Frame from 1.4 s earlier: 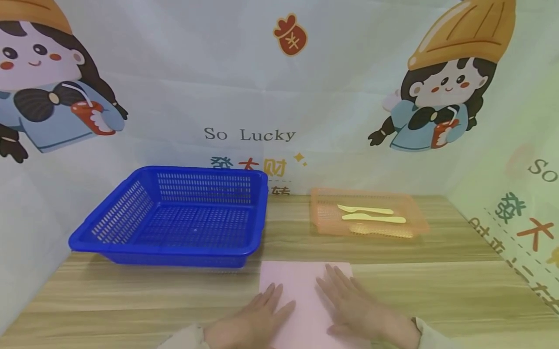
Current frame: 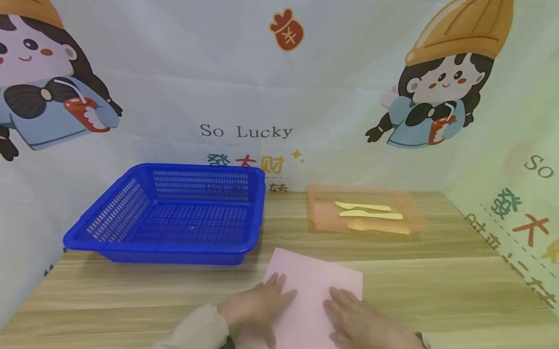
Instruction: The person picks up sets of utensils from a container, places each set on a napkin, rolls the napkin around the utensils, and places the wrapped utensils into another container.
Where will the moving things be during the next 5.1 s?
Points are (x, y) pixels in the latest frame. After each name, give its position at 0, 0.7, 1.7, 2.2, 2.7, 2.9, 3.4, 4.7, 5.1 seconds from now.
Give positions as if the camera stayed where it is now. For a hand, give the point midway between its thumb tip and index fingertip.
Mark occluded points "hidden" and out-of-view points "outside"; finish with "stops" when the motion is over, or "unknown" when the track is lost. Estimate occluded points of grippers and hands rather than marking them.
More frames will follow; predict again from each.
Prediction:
yellow plastic spoon: (377, 227) (377, 227) (377, 227) (377, 227) (377, 227) (377, 227) (377, 227) (377, 227) (364, 222)
left hand: (280, 308) (285, 313) (286, 314) (289, 314) (288, 312) (291, 300) (338, 238) (335, 218) (338, 221)
right hand: (319, 308) (318, 302) (322, 306) (323, 301) (324, 297) (323, 293) (339, 242) unknown

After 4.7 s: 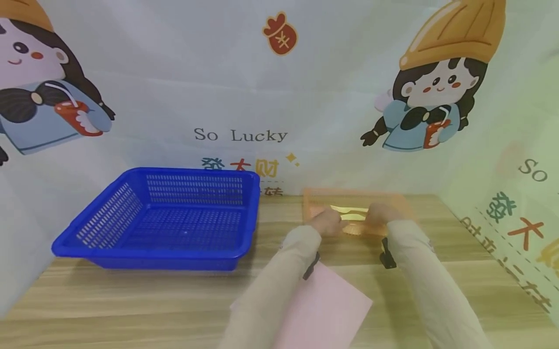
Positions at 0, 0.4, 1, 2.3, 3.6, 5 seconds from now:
yellow plastic spoon: (361, 229) (359, 228) (367, 212) (311, 254) (286, 272) (287, 274)
left hand: (331, 222) (334, 225) (327, 209) (306, 244) (280, 260) (280, 271)

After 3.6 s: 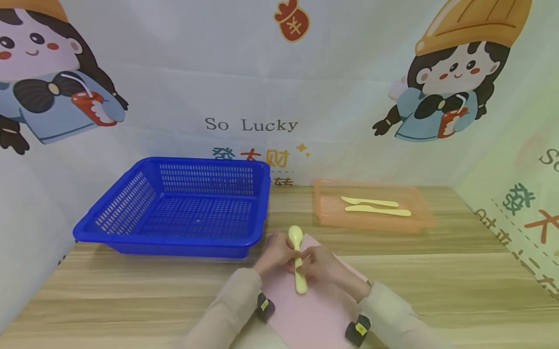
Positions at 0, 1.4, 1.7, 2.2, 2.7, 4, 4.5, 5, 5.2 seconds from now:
left hand: (290, 249) (290, 260) (291, 259) (292, 254) (315, 228) (331, 207) (336, 211) (338, 210) (337, 203)
right hand: (291, 257) (290, 276) (290, 274) (292, 264) (321, 231) (369, 210) (368, 212) (359, 210) (356, 206)

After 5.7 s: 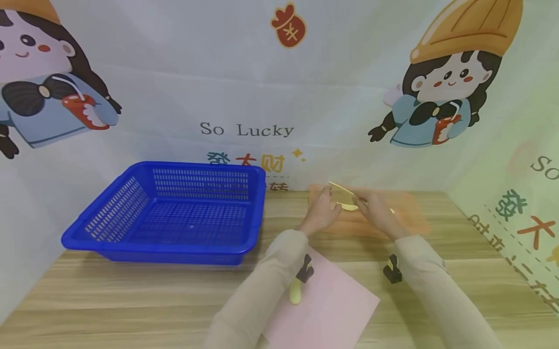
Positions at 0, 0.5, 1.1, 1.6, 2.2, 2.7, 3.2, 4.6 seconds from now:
yellow plastic knife: (359, 197) (345, 204) (330, 227) (312, 250) (307, 265) (308, 271) (307, 268) (305, 268)
left hand: (325, 194) (333, 205) (319, 223) (304, 244) (297, 258) (288, 269) stops
right hand: (339, 195) (330, 193) (319, 214) (304, 242) (298, 261) stops

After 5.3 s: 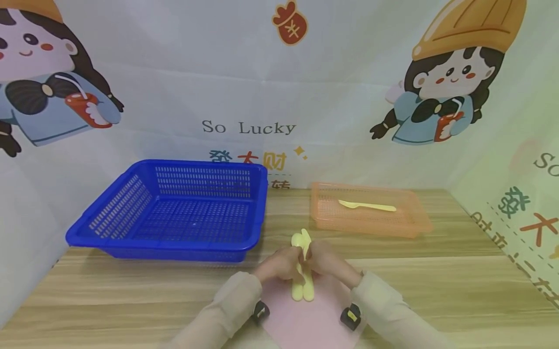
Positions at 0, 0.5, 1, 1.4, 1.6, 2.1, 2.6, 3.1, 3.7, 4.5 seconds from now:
yellow plastic fork: (367, 206) (367, 206) (367, 206) (367, 206) (367, 206) (367, 206) (367, 206) (366, 204) (369, 212) (355, 198)
left hand: (295, 267) (295, 266) (296, 258) (308, 235) (322, 224) (333, 207) (333, 205) (331, 212) (333, 211) (336, 205)
right hand: (299, 259) (298, 256) (297, 255) (304, 247) (317, 233) (340, 209) (350, 200) (353, 205) (350, 209) (336, 196)

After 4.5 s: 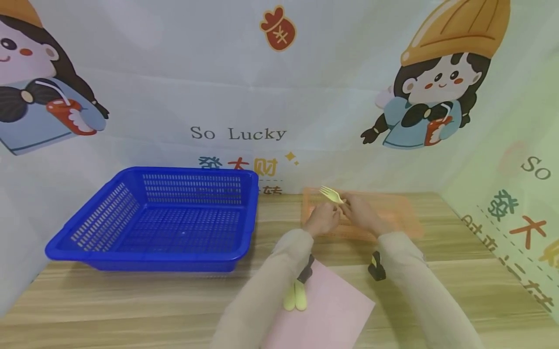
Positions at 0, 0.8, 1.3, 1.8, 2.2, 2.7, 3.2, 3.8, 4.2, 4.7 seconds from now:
yellow plastic fork: (347, 204) (322, 214) (310, 245) (302, 260) (305, 271) stops
left hand: (328, 210) (315, 217) (306, 243) (296, 252) (295, 260) (290, 270) (290, 277) (291, 278) (294, 289) (290, 291)
right hand: (328, 201) (310, 204) (300, 234) (297, 255) (296, 267) (299, 264) (300, 263) (301, 266) stops

